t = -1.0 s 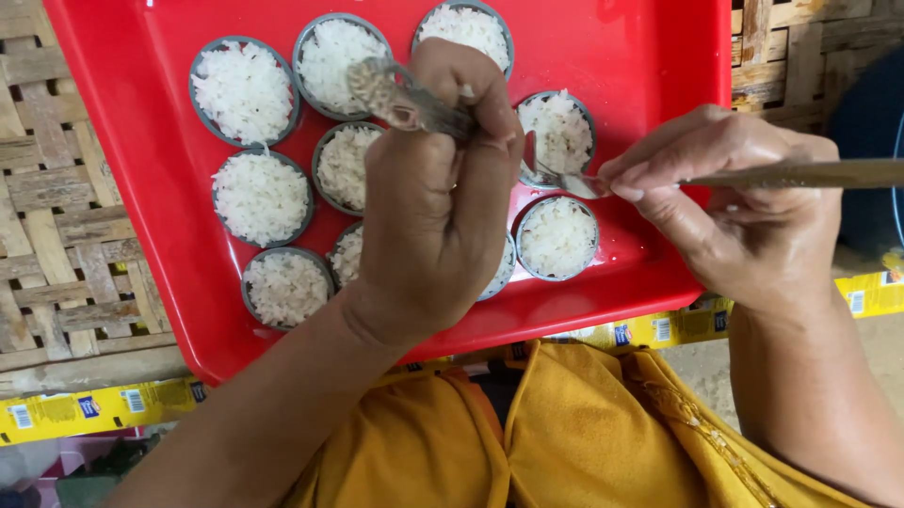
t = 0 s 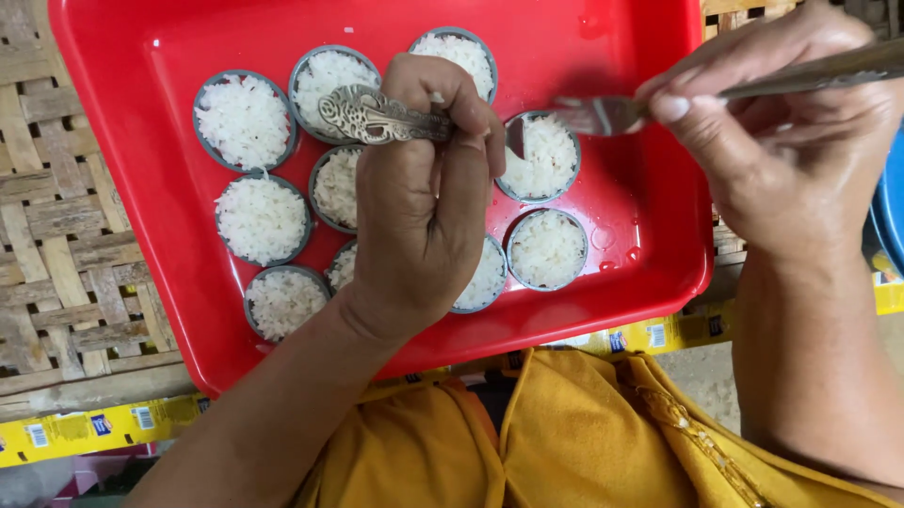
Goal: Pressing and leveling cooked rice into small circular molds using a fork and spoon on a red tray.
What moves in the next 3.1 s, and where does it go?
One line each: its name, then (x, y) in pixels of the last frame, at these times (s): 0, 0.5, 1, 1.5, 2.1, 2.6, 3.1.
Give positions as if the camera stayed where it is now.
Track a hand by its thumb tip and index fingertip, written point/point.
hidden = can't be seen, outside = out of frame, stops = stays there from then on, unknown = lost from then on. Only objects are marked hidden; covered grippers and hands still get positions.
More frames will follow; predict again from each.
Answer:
metal spoon with ornate handle: (431, 127) (427, 130) (419, 127) (389, 129) (382, 132) (427, 129) hidden
metal fork: (734, 87) (713, 80) (702, 86) (695, 90) (688, 98) (703, 125) (821, 113)
left hand: (462, 133)/(475, 132) (463, 132)/(469, 140) (451, 135)/(463, 134) (429, 123)/(432, 132) (423, 127)/(427, 130) (461, 134)/(474, 151) (635, 330)/(681, 218)
right hand: (655, 80)/(693, 93) (616, 76)/(646, 86) (601, 82)/(634, 95) (601, 89)/(633, 95) (601, 108)/(632, 104) (609, 121)/(625, 130) (669, 167)/(664, 133)

